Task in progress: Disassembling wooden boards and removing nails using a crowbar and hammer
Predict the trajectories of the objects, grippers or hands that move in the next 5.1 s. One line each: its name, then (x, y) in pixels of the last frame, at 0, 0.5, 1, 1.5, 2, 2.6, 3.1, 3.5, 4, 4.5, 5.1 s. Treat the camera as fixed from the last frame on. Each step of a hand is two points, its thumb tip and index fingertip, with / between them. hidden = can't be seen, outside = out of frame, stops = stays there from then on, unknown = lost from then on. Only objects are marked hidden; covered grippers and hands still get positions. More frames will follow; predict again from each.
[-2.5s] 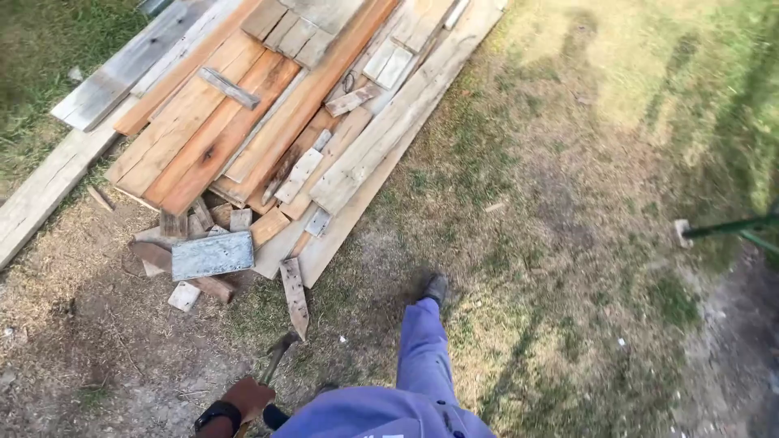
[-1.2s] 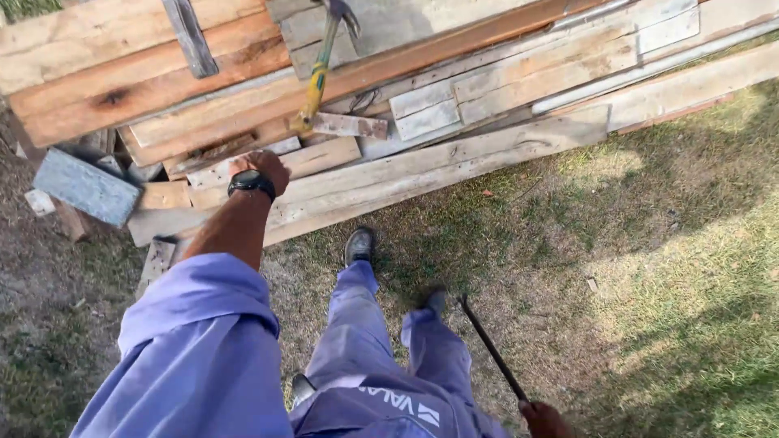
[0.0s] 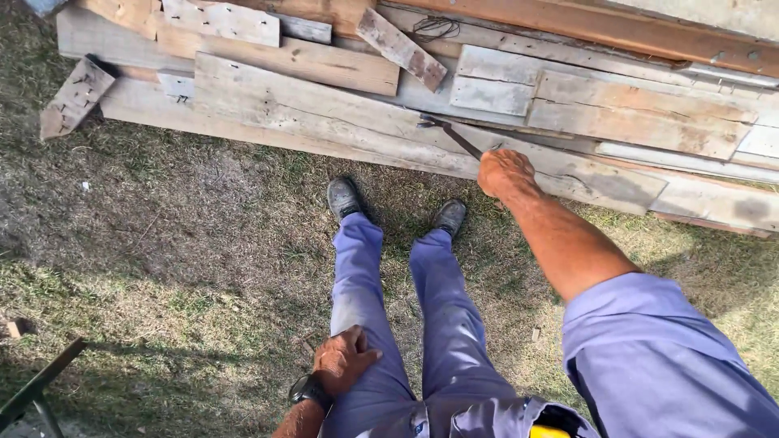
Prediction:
dark steel crowbar: (470, 147) (474, 154) (477, 167) (481, 162) (488, 162) (518, 208) (434, 213) (317, 189) (258, 155) (212, 70) (244, 88)
left hand: (380, 353)/(364, 352) (377, 350)/(360, 347) (390, 345)/(373, 345) (382, 346)/(362, 349) (391, 340)/(371, 341) (386, 214)/(394, 237) (307, 201)/(319, 216) (206, 178)/(236, 190) (171, 188)/(189, 208) (257, 260)/(274, 263) (258, 251)/(276, 265)
right hand: (497, 175)/(489, 174) (506, 187)/(517, 186) (505, 199)/(514, 202) (519, 192)/(529, 193) (528, 189)/(539, 188) (584, 245)/(585, 227) (522, 238)/(522, 216) (390, 206)/(393, 184) (301, 168)/(320, 152) (216, 63)/(226, 47) (276, 95)/(294, 95)

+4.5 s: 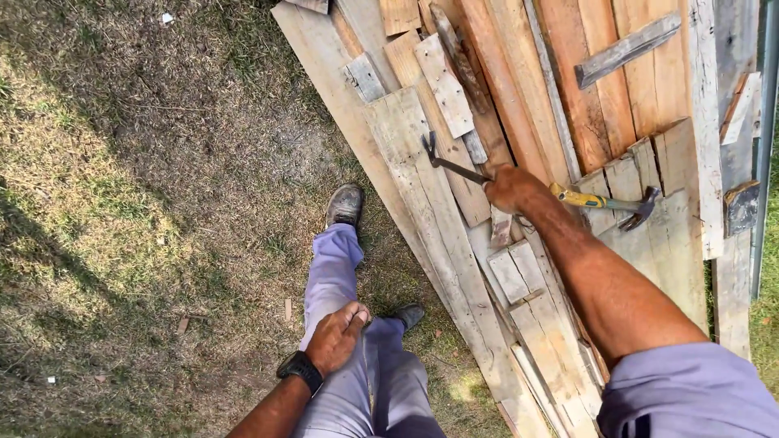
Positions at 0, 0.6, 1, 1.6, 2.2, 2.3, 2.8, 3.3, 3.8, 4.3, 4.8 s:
dark steel crowbar: (469, 174) (459, 189) (459, 195) (473, 172) (469, 182) (467, 182) (452, 183) (440, 202) (468, 332) outside outside
left hand: (364, 313)/(368, 322) (369, 306)/(362, 320) (385, 309)/(376, 320) (384, 304)/(376, 314) (378, 298)/(369, 311) (376, 298)/(364, 316) (363, 300)/(354, 319) (369, 287)/(365, 289) (449, 229)/(438, 250) (470, 350)/(460, 356) outside
right hand: (489, 188)/(489, 172) (484, 226)/(487, 231) (476, 241)/(479, 243) (497, 203)/(506, 207) (488, 217)/(503, 222) (484, 220)/(496, 227) (474, 234)/(484, 239) (450, 259)/(458, 260) (481, 395)/(484, 387) outside outside

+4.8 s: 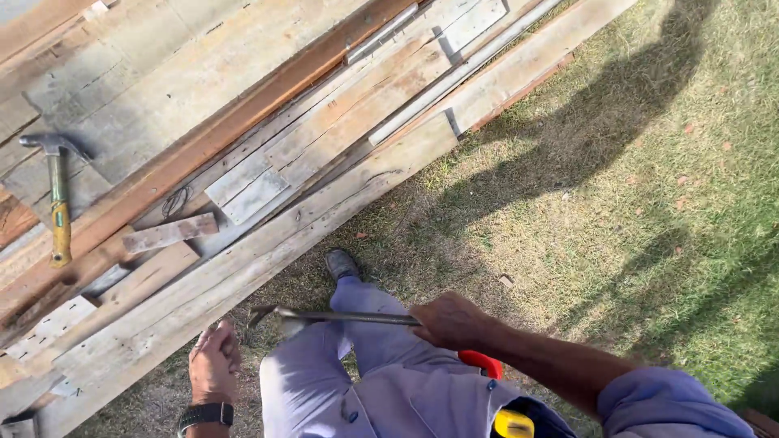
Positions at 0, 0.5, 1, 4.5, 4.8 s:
dark steel crowbar: (359, 318) (469, 298) (523, 350) hidden hidden
long pale cracked plank: (268, 249) (268, 249) (268, 249) (325, 228) (325, 229)
left hand: (227, 326)/(228, 338) (226, 370)/(241, 394) outside (316, 206)/(310, 210) (320, 239)/(307, 245)
right hand: (411, 332)/(422, 323) (490, 319)/(498, 321) (547, 365)/(564, 378) unknown

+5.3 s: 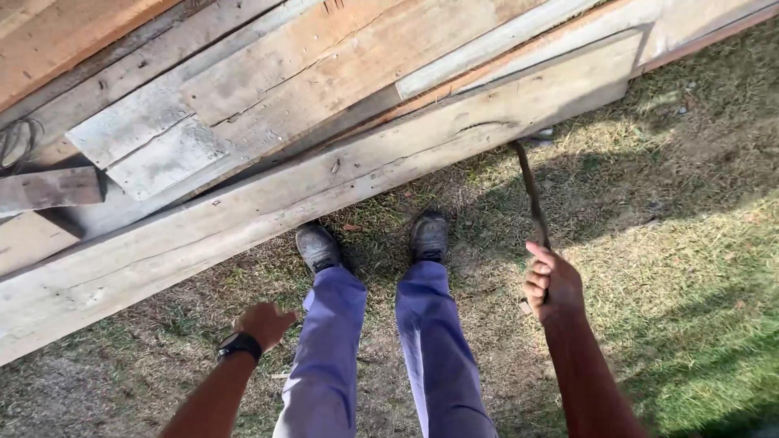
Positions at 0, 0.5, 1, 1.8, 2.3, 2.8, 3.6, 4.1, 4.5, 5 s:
dark steel crowbar: (536, 213) (512, 203) (528, 189) (518, 194) (566, 193) (623, 158) (579, 168) (587, 211) (537, 383) (556, 413)
long pale cracked plank: (304, 192) (264, 211) (160, 246) (224, 214) (256, 199) (313, 189) hidden hidden hidden hidden
short wide board with nails: (359, 55) (359, 55) (359, 55) (359, 55) (359, 55) (359, 55) (344, 71) (401, 61) (410, 314) outside
left hand: (303, 309)/(283, 321) (242, 257)/(246, 273) (220, 223)/(173, 218) (226, 243)/(250, 258) (247, 242)/(250, 252) (323, 218)/(331, 229) (245, 140)/(249, 140) (281, 209)/(272, 201) outside outside
right hand: (541, 251)/(531, 243) (528, 240)/(519, 237) (558, 225)/(539, 224) (551, 236)/(529, 232) (614, 249)/(587, 244) (659, 193)/(662, 199) (598, 208)/(597, 206) (629, 259)/(627, 244) outside/(576, 423) outside

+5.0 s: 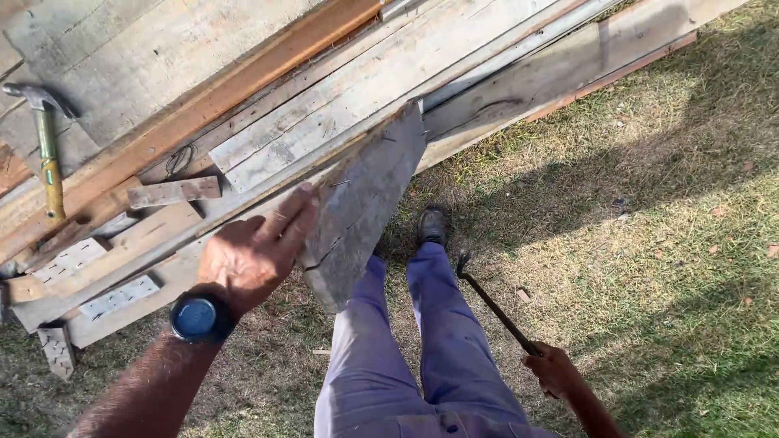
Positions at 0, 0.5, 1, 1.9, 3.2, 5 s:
dark steel crowbar: (502, 316) (531, 292) (502, 236) (514, 199) (488, 215) outside
short wide board with nails: (363, 201) (343, 214) (384, 209) (391, 225) (372, 231) hidden
left hand: (288, 228)/(311, 205) (243, 248)/(261, 282) (354, 261)/(326, 274) (360, 290)/(329, 285) (348, 298)/(319, 287) unknown
right hand: (526, 363)/(522, 352) (552, 345)/(546, 337) (524, 300)/(532, 315) (572, 237)/(580, 238) (542, 244)/(556, 266) outside

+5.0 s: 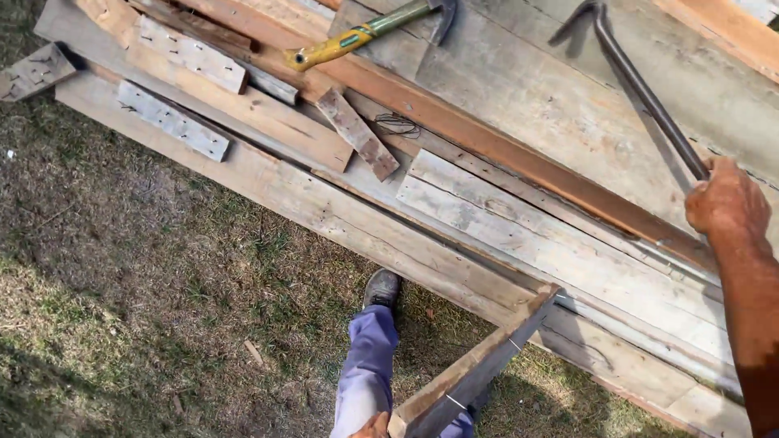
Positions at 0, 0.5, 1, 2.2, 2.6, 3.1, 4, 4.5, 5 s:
yellow-handled claw hammer: (371, 30) (370, 19) (468, 129) outside outside outside (606, 432) (649, 426) (646, 420)
dark steel crowbar: (651, 103) (619, 92) (619, 92) hidden hidden hidden hidden hidden hidden
short wide board with nails: hidden hidden (479, 364) outside (486, 410) outside (505, 414) (513, 404) (492, 393)
right hand: (696, 184)/(709, 168) (307, 48)/(328, 8) (480, 163)/(485, 139) outside outside outside outside outside outside

